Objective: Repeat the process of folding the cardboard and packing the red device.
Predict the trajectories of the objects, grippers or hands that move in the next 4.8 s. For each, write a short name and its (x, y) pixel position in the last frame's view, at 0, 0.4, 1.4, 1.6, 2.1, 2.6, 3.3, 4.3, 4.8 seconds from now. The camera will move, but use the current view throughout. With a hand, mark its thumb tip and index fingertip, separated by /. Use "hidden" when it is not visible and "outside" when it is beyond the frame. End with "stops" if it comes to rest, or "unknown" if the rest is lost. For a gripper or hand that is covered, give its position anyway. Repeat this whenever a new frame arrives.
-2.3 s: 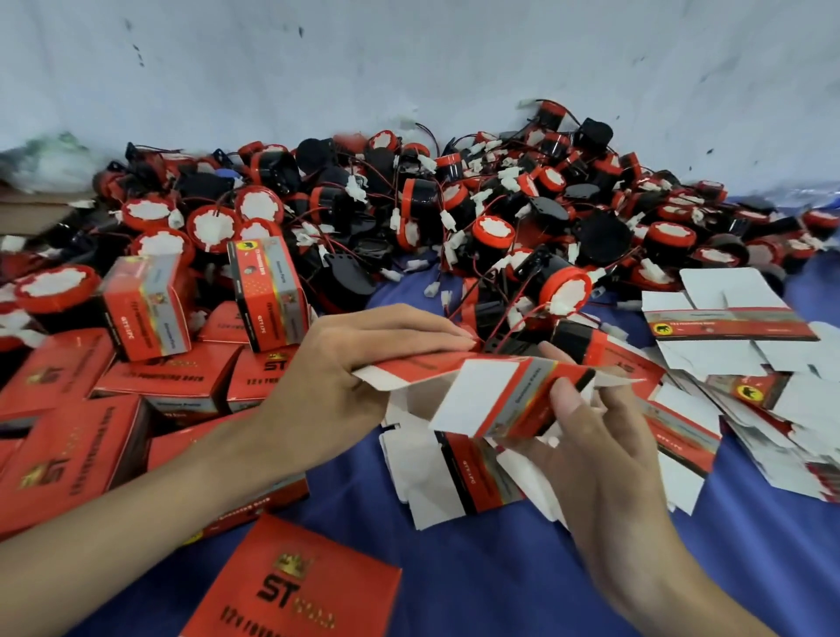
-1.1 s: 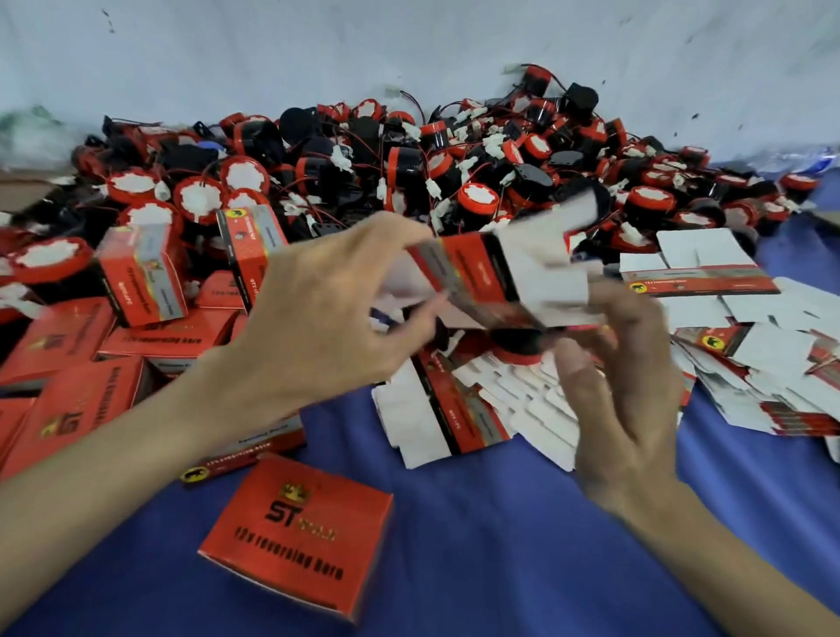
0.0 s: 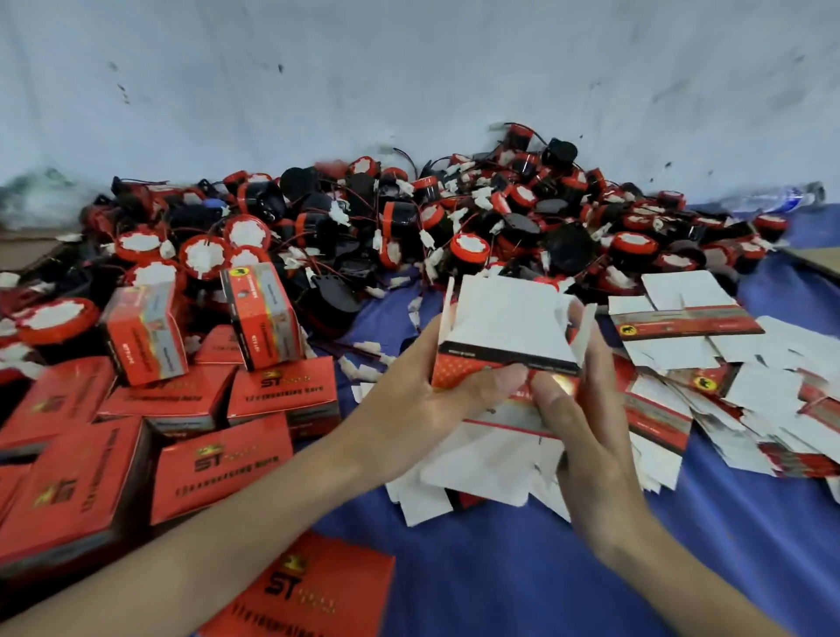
red and white cardboard horn box: (505, 374) (506, 408) (525, 362) (519, 370) (509, 427) (466, 445) (462, 445) (453, 439) (465, 458)
closed red horn box: (312, 594) (312, 594) (395, 375) (386, 360) (346, 341) stops
left hand: (523, 373)/(514, 327) (490, 356)/(491, 313) (431, 389)/(424, 346) (406, 295)/(420, 296) (426, 311)/(439, 282) (464, 384)/(458, 363) (442, 385)/(473, 366) (433, 376)/(449, 371) (457, 410)/(463, 422)
right hand: (540, 379)/(569, 291) (500, 438)/(524, 355) (557, 354)/(549, 334) (564, 345)/(553, 343) (598, 362)/(527, 341) (491, 371)/(470, 376) (517, 373)/(489, 343) (478, 404)/(467, 362) (491, 400)/(465, 409)

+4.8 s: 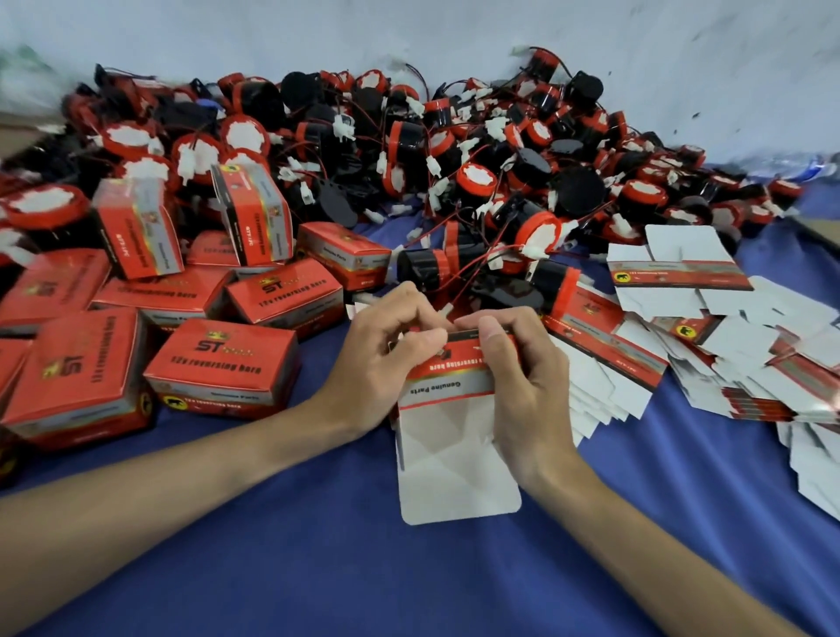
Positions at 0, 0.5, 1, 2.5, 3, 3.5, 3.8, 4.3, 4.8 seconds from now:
red and white cardboard horn box: (450, 372) (461, 359) (470, 339) (427, 332) (435, 344) (473, 335) (456, 340) (416, 293) (437, 310)
red and black round horn: (509, 292) (509, 292) (509, 292) (509, 292) (509, 292) (536, 299) (550, 303) (551, 293) (519, 308)
left hand: (447, 325)/(452, 341) (497, 391)/(480, 342) (492, 355)/(474, 311) unknown
right hand: (481, 320)/(455, 328) (511, 309)/(492, 328) (519, 298)/(478, 291) (409, 415)/(458, 261) (455, 338)/(477, 256) (489, 335)/(463, 294) (578, 279)/(517, 296) (506, 298)/(566, 263) (464, 329)/(537, 252)

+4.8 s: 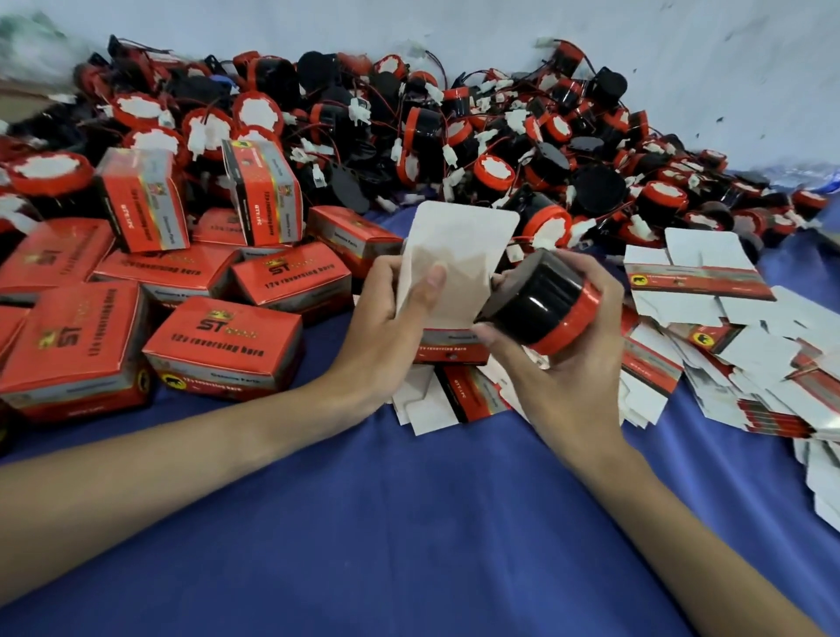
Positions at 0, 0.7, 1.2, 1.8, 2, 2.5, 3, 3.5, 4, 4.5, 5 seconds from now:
red and white cardboard horn box: (449, 302) (457, 357) (461, 355) (469, 345) (467, 342) (469, 353) (461, 341) (452, 329) (464, 340) (459, 335) (460, 330)
red and black round horn: (542, 302) (464, 288) (451, 312) (444, 319) (444, 313) (451, 319) (501, 355) (491, 319) hidden hidden hidden
left hand: (442, 267)/(435, 269) (444, 274)/(462, 262) (456, 286)/(451, 288) (464, 312)/(444, 278) (467, 308)/(443, 279) (479, 318)/(460, 280) (489, 352)/(475, 287) (478, 348)/(484, 281) (483, 356)/(478, 280) (485, 354)/(484, 278) (490, 367)/(483, 289)
right hand: (477, 323)/(559, 246) (456, 322)/(483, 242) (505, 339)/(471, 284) (525, 312)/(534, 296) (522, 331)/(534, 309) (503, 307)/(501, 282) (472, 352)/(471, 301) (471, 344)/(463, 313) (460, 364)/(463, 326) (472, 361)/(457, 317) (460, 357)/(450, 371)

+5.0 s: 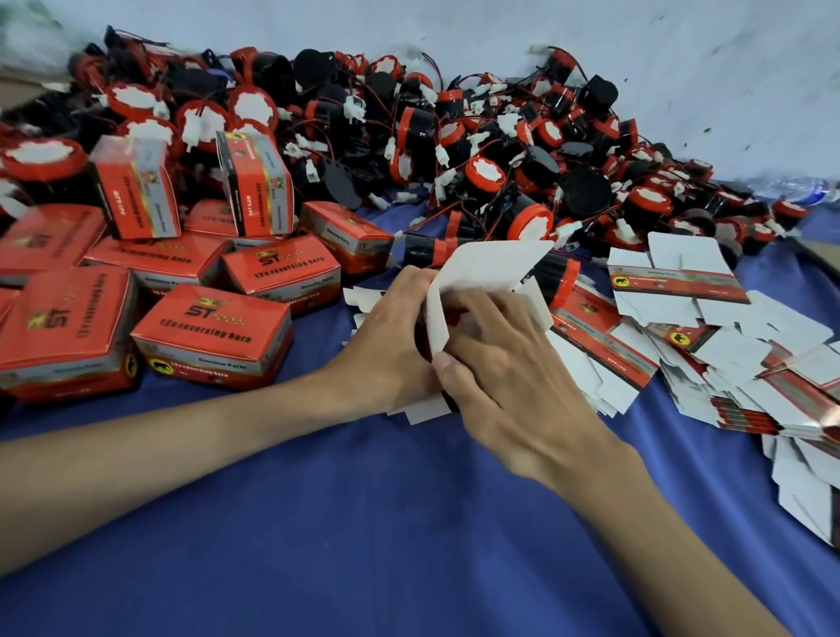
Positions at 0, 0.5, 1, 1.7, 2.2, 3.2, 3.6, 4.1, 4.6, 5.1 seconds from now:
red and white cardboard horn box: (444, 322) (443, 325) (448, 323) (446, 319) (455, 334) (462, 336) (474, 334) (453, 329) (453, 326) (447, 325)
left hand: (472, 358)/(468, 283) (487, 366)/(472, 284) (459, 325)/(467, 279) (465, 292)/(480, 286) (462, 306)/(476, 284) (474, 326)/(469, 284) (467, 339)/(467, 284) (449, 329)/(453, 284) (446, 329)/(454, 284) (451, 335)/(463, 298)
right hand: (442, 347)/(433, 362) (440, 344)/(439, 359) (439, 349)/(435, 345) (464, 327)/(446, 325) (500, 308)/(490, 303) (488, 328)/(485, 288) (481, 338)/(475, 287) (467, 352)/(469, 278) (489, 333)/(497, 306) (491, 307)/(492, 309)

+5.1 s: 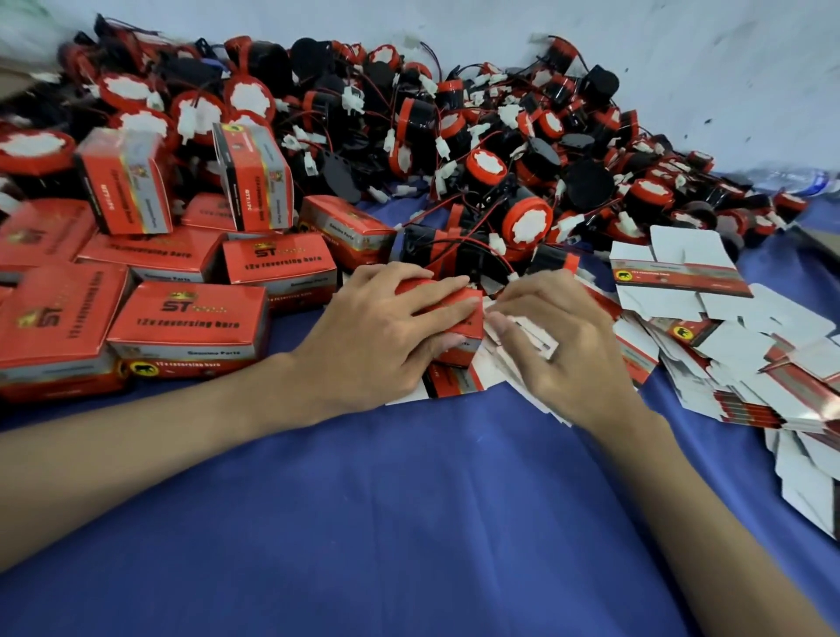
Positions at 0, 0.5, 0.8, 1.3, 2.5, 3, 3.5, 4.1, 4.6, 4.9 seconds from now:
red and white cardboard horn box: (453, 322) (355, 295) (322, 351) stops
red and white flat carton blank: hidden hidden hidden hidden hidden hidden (559, 266) (494, 300) (415, 201) (447, 265)
red and white flat carton blank: hidden hidden hidden hidden hidden hidden hidden (504, 374) (527, 376) (556, 440)
left hand: (454, 331)/(466, 294) (421, 367)/(431, 350) (452, 375)/(436, 344) (457, 339)/(448, 306) (463, 351)/(467, 307) (461, 352)/(462, 310) (476, 293)/(460, 244) (452, 277)/(457, 241) (350, 177)/(355, 149) (391, 214)/(407, 179)
right hand: (495, 303)/(495, 304) (530, 308)/(584, 242) (515, 344)/(556, 311) (535, 339)/(543, 312) (524, 321)/(542, 325) (582, 358)/(563, 334) (681, 243)/(684, 239) (581, 281)/(575, 287) (575, 297)/(594, 282) (500, 298)/(554, 223)

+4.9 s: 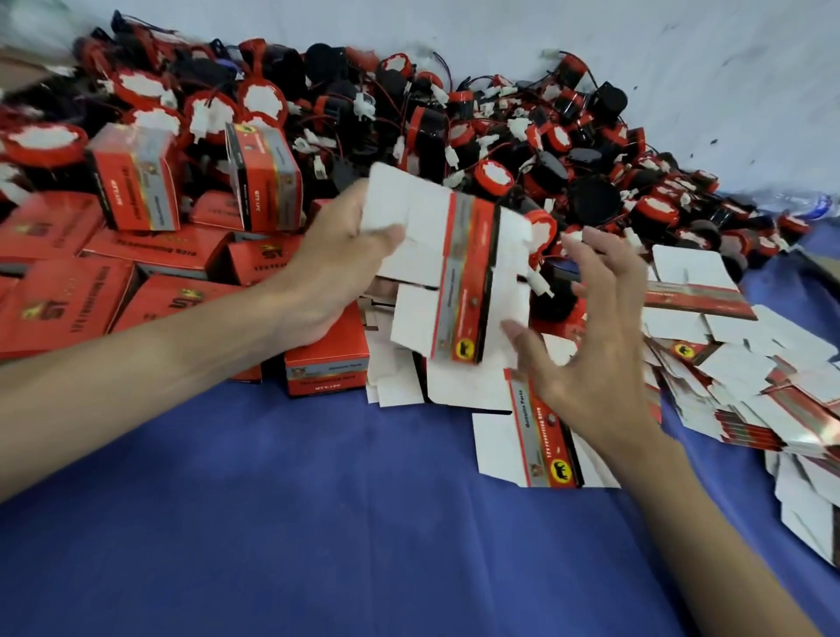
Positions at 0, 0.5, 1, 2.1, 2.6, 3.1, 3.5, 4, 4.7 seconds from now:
red and white flat carton blank: (453, 273) (468, 318) (494, 298) (483, 324) (458, 327) (505, 304) (502, 312) (464, 323) (452, 333)
left hand: (400, 220)/(417, 186) (432, 289)/(468, 215) (452, 256)/(440, 168) (486, 361)/(518, 282) (468, 275)/(470, 248) (443, 440)/(477, 234) (495, 316)/(513, 232) (484, 275)/(478, 148) (431, 244)/(461, 258)
right hand: (506, 309)/(562, 236) (433, 411)/(501, 245) (472, 356)/(544, 226) (512, 305)/(492, 266) (437, 460)/(503, 229) (467, 331)/(529, 271) (515, 337)/(503, 279) (547, 294)/(556, 219) (515, 306)/(499, 291)

